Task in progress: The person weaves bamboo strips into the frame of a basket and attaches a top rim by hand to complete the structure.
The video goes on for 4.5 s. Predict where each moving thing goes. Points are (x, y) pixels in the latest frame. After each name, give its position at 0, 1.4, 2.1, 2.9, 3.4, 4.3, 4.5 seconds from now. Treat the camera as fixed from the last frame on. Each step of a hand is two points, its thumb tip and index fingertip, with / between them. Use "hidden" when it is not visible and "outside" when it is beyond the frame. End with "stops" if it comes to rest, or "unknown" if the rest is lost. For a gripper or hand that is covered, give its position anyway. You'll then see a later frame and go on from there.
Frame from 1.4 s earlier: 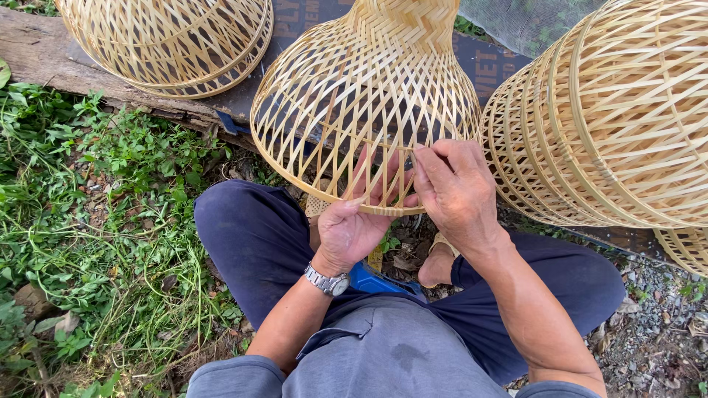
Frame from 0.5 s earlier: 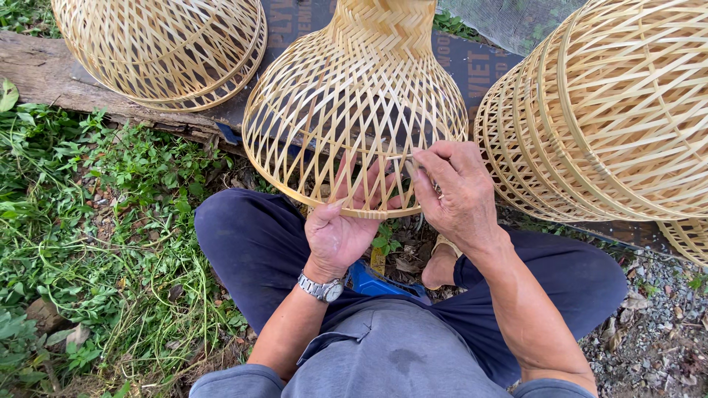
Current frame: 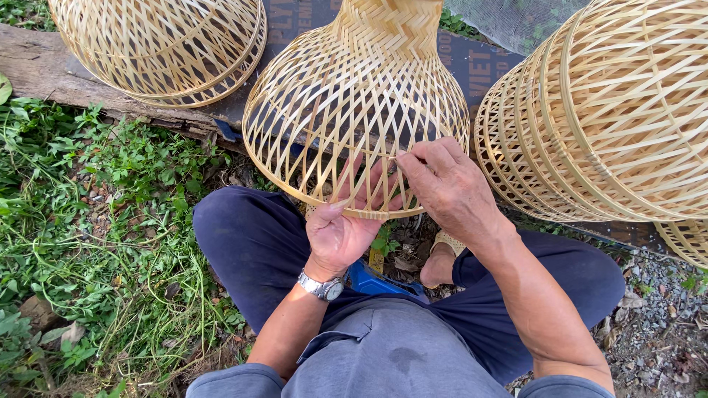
left hand: (335, 205)/(363, 152) (328, 197)/(365, 156) (326, 199)/(363, 150) (330, 200)/(361, 151) (327, 204)/(357, 150) (331, 201)/(369, 167) (331, 199)/(376, 168)
right hand: (416, 182)/(402, 154) (414, 182)/(397, 165) (414, 185)/(398, 168) (403, 188)/(396, 174) (401, 197)/(394, 175) (403, 178)/(401, 169) (404, 177)/(403, 169)

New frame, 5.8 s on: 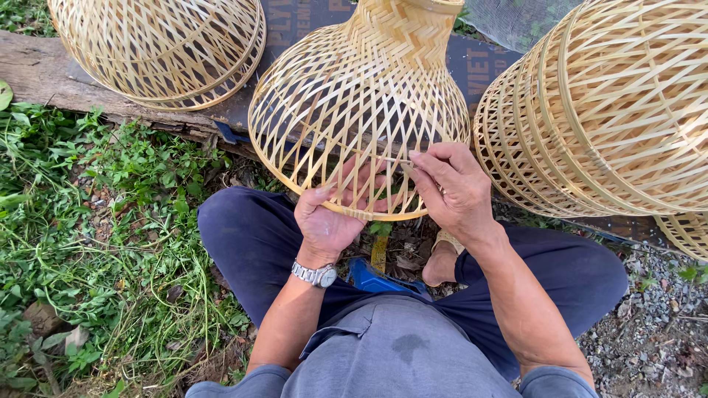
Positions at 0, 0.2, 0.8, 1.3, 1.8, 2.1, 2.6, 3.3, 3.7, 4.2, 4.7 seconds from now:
bell-shaped woven bamboo basket: (365, 105) (366, 105) (361, 101) (366, 102) (389, 113) (396, 116) (398, 116) (399, 117) (400, 117) (405, 116) (380, 114)
left hand: (323, 187)/(363, 152) (321, 188)/(360, 150) (310, 200)/(343, 144) (300, 179)/(334, 138) (300, 172)/(331, 134) (314, 181)/(348, 142) (323, 186)/(359, 146) (325, 186)/(361, 149) (329, 188)/(365, 151) (336, 193)/(371, 155) (298, 184)/(332, 135)
right hand: (414, 171)/(415, 155) (418, 172)/(419, 158) (407, 201)/(419, 174) (403, 197)/(412, 167) (387, 206)/(413, 167) (375, 195)/(403, 166) (395, 180)/(404, 170) (397, 179)/(402, 172) (398, 185)/(407, 170) (401, 182)/(400, 161) (401, 196)/(413, 174)

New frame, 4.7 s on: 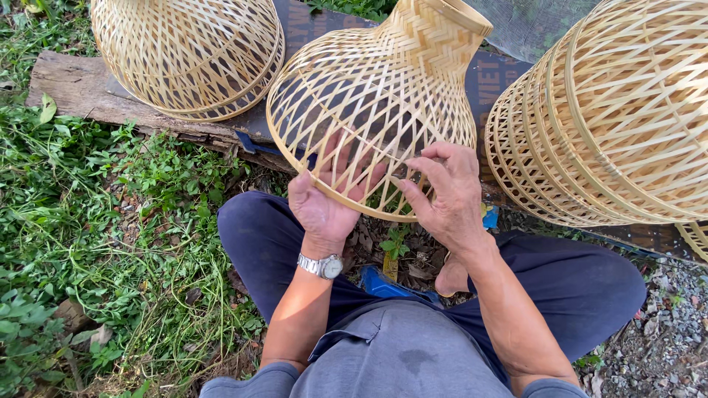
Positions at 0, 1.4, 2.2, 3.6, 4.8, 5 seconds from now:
bell-shaped woven bamboo basket: (381, 107) (383, 113) (386, 115) (395, 116) (368, 110) (373, 109)
left hand: (305, 173)/(337, 129) (305, 169)/(354, 141) (308, 171)/(358, 144) (323, 173)/(362, 139) (302, 162)/(341, 129) (307, 160)/(351, 130)
right hand: (401, 184)/(411, 163) (390, 187)/(406, 164) (393, 191)/(408, 170) (387, 155)/(394, 126) (372, 180)/(382, 152) (359, 201)/(358, 171)

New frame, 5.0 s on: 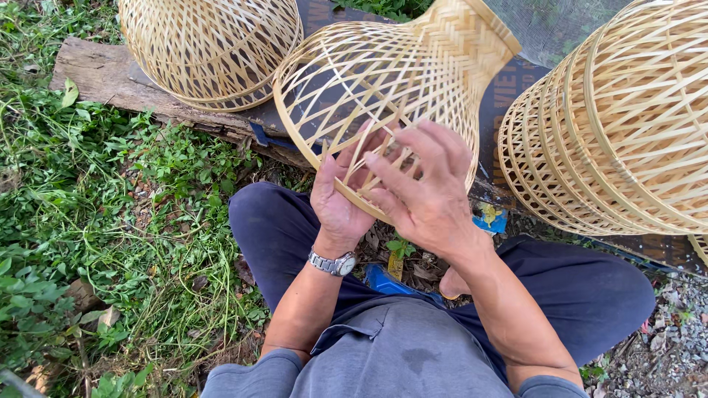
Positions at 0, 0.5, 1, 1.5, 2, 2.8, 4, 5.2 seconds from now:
bell-shaped woven bamboo basket: (392, 106) (404, 102) (388, 98) (393, 93) (426, 97) (426, 98) (439, 103) (427, 102)
left hand: (324, 154)/(368, 126) (317, 153)/(380, 129) (332, 166)/(375, 106) (354, 161)/(364, 111) (394, 192)/(403, 146) (385, 183)/(397, 123) (343, 158)/(358, 151) (326, 151)/(350, 155)
right hand: (373, 195)/(375, 165) (382, 181)/(386, 160) (425, 186)/(466, 147) (397, 205)/(429, 169) (404, 167)/(403, 146) (443, 170)/(462, 154) (377, 185)/(378, 161) (376, 201)/(382, 161)

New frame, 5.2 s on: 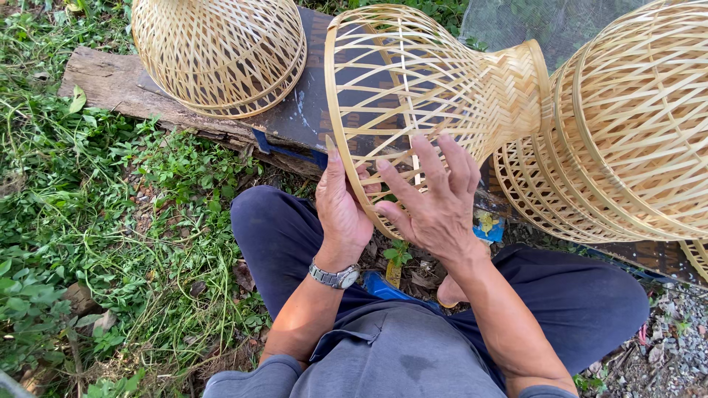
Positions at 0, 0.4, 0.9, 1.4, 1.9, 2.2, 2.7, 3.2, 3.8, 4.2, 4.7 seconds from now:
bell-shaped woven bamboo basket: (427, 108) (421, 108) (427, 94) (421, 89) (406, 88) (385, 88) (388, 100) (399, 104) (397, 114) (399, 113) (385, 93)
left hand: (328, 154)/(352, 159) (324, 153)/(348, 154) (368, 165)/(358, 123) (365, 165)/(368, 131) (352, 158)/(356, 127) (321, 147)/(325, 118) (349, 156)/(348, 121) (322, 144)/(341, 108) (315, 150)/(352, 118) (310, 145)/(352, 115) (275, 126)/(329, 82)
right hand: (377, 203)/(383, 164) (390, 200)/(402, 159) (421, 175)/(448, 148) (411, 169)/(437, 142) (402, 179)/(429, 140) (399, 178)/(422, 148) (386, 174)/(407, 141) (402, 180)/(433, 137) (391, 195)/(420, 158) (388, 198)/(419, 162) (410, 205)/(459, 149)

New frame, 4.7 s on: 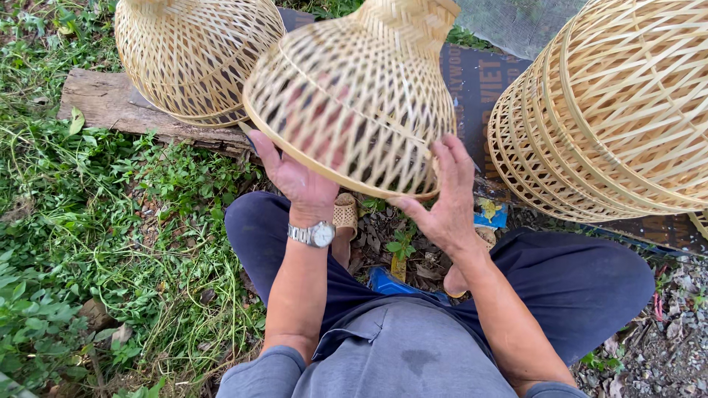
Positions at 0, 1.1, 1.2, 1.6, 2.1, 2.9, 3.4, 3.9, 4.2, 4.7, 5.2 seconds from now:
bell-shaped woven bamboo basket: (358, 93) (384, 110) (383, 113) (377, 106) (362, 103) (355, 103) (354, 103) (368, 106) (367, 105) (357, 97) (351, 109)
left hand: (252, 135)/(302, 88) (299, 161)/(338, 125) (314, 163)/(354, 138) (301, 158)/(345, 132) (290, 163)/(318, 121) (271, 156)/(320, 126) (280, 160)/(323, 127) (273, 163)/(318, 128) (292, 174)/(333, 132) (289, 159)/(330, 124) (282, 169)/(323, 138)
right hand: (395, 202)/(439, 143) (387, 203)/(421, 152) (382, 202)/(416, 150) (370, 202)/(399, 149) (384, 200)/(436, 140) (361, 216)/(394, 143) (372, 224)/(415, 140) (364, 227)/(401, 140) (362, 223)/(404, 134) (372, 212)/(381, 162) (386, 194)/(417, 142)

